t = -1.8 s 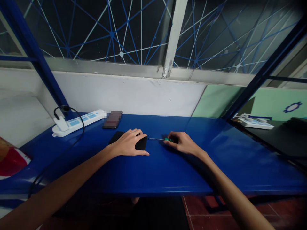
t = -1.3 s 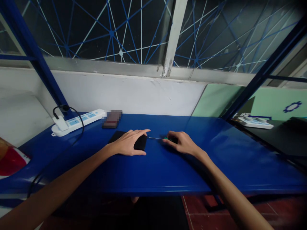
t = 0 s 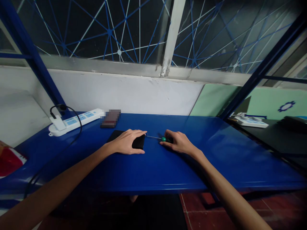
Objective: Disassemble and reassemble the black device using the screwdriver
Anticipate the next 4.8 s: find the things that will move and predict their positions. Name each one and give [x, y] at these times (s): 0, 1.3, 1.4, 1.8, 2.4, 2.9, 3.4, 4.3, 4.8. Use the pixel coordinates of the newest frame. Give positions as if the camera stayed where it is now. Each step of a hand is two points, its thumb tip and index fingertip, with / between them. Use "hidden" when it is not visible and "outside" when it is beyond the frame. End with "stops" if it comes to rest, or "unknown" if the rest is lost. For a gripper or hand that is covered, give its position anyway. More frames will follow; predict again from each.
green and black screwdriver: [164, 139] [164, 140] [164, 140] [164, 139] [164, 139] [165, 137] [166, 135] [163, 148] [163, 147]
left hand: [145, 154]/[148, 132] [144, 155]/[151, 131] [144, 154]/[150, 132] [143, 154]/[151, 133] [144, 153]/[151, 132] [145, 149]/[148, 138] [145, 150]/[149, 134] [137, 153]/[144, 137] [138, 153]/[145, 137]
right hand: [161, 142]/[166, 140] [161, 144]/[166, 140] [161, 143]/[166, 141] [162, 141]/[167, 140] [162, 142]/[164, 140] [163, 140]/[164, 139] [164, 138]/[166, 137] [162, 150]/[164, 152] [162, 148]/[164, 151]

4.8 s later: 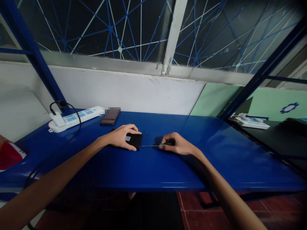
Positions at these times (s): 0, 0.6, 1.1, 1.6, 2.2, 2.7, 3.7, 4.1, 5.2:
black device cover: [129, 139] [128, 137] [127, 137] [127, 137] [128, 137] [128, 137] [127, 137] [128, 137] [123, 137]
left hand: [136, 151]/[144, 135] [137, 147]/[142, 132] [138, 146]/[142, 132] [138, 146]/[142, 131] [138, 146]/[142, 132] [138, 146]/[142, 132] [138, 146]/[142, 132] [137, 145]/[142, 131] [144, 138]/[144, 139]
right hand: [160, 146]/[163, 150] [159, 149]/[163, 146] [159, 148]/[165, 144] stops

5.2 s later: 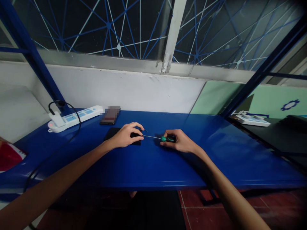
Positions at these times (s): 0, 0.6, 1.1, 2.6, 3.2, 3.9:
green and black screwdriver: [164, 139] [167, 130] [164, 131] hidden [168, 135] [168, 124]
black device cover: [123, 136] [127, 137] [126, 120] [135, 116] [128, 119] [129, 117]
green circuit board on metal base: hidden hidden hidden [127, 147] [127, 147] [134, 146]
left hand: [144, 137]/[145, 138] [132, 147]/[138, 128] [132, 120]/[136, 111] [131, 148]/[136, 145] [132, 148]/[130, 143] [136, 156]/[144, 136]
right hand: [161, 143]/[166, 142] [166, 133]/[168, 134] [163, 134]/[170, 133] [139, 113]/[145, 119] [136, 115]/[140, 118] [170, 127]/[173, 127]

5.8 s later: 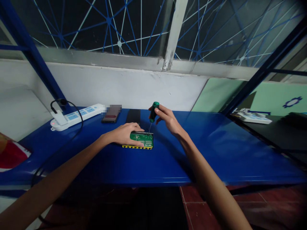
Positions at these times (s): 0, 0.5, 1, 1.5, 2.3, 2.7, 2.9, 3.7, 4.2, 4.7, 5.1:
left hand: [143, 144]/[147, 131] [151, 129]/[151, 130] [151, 131]/[151, 132] stops
right hand: [155, 108]/[149, 111] [150, 113]/[147, 114] [147, 118]/[147, 116] [147, 119]/[147, 115] [147, 118]/[149, 117] [146, 118]/[146, 119] [146, 119]/[146, 119] [147, 118]/[145, 116] [146, 120]/[146, 118] [146, 120]/[147, 114] [148, 119]/[149, 118]

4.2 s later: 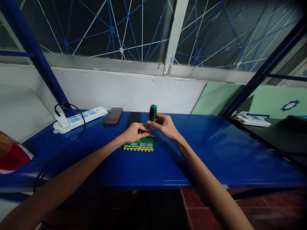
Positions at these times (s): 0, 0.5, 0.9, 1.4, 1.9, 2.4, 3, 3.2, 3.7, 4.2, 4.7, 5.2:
green and black screwdriver: [152, 116] [151, 116] [154, 116] [155, 116] [157, 116] [174, 107] [160, 115] [154, 118] [147, 124] [147, 123] [146, 125] [153, 126]
green circuit board on metal base: [138, 143] [138, 143] [138, 143] [138, 143] [138, 143] [138, 143] [138, 143] [137, 143] [137, 143] [138, 143] [140, 146] [145, 148]
left hand: [151, 135]/[151, 136] [151, 135]/[152, 136] [152, 135]/[153, 135] [152, 135]/[152, 135] [149, 135]/[152, 135] [154, 130]/[155, 129] [142, 131]/[144, 130] [139, 141]/[142, 136] [136, 143]/[137, 136] [136, 140]/[136, 137] [140, 143]/[137, 140] [145, 136]/[146, 135]
right hand: [147, 123]/[148, 121] [148, 123]/[148, 117] [149, 122]/[150, 121] [150, 122]/[151, 119] [151, 120]/[151, 118] [166, 107]/[166, 108] [152, 117]/[155, 121] [146, 122]/[151, 125] [140, 128]/[144, 129] [139, 129]/[144, 130] [140, 137]/[143, 130] [150, 139]/[143, 122]

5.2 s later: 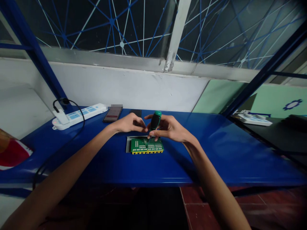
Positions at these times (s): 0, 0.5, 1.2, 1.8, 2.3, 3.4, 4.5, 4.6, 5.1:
left hand: [146, 134]/[146, 132] [149, 144]/[148, 142] [149, 144]/[152, 143] [150, 146]/[149, 144] [149, 145]/[150, 145] [150, 144]/[151, 144] [150, 145]/[153, 142] stops
right hand: [151, 136]/[144, 119] [150, 135]/[143, 124] [151, 132]/[146, 124] [148, 129]/[149, 130] [148, 128]/[148, 127] [151, 125]/[152, 125] [146, 132]/[144, 125] [146, 133]/[144, 125] [146, 133]/[145, 127]

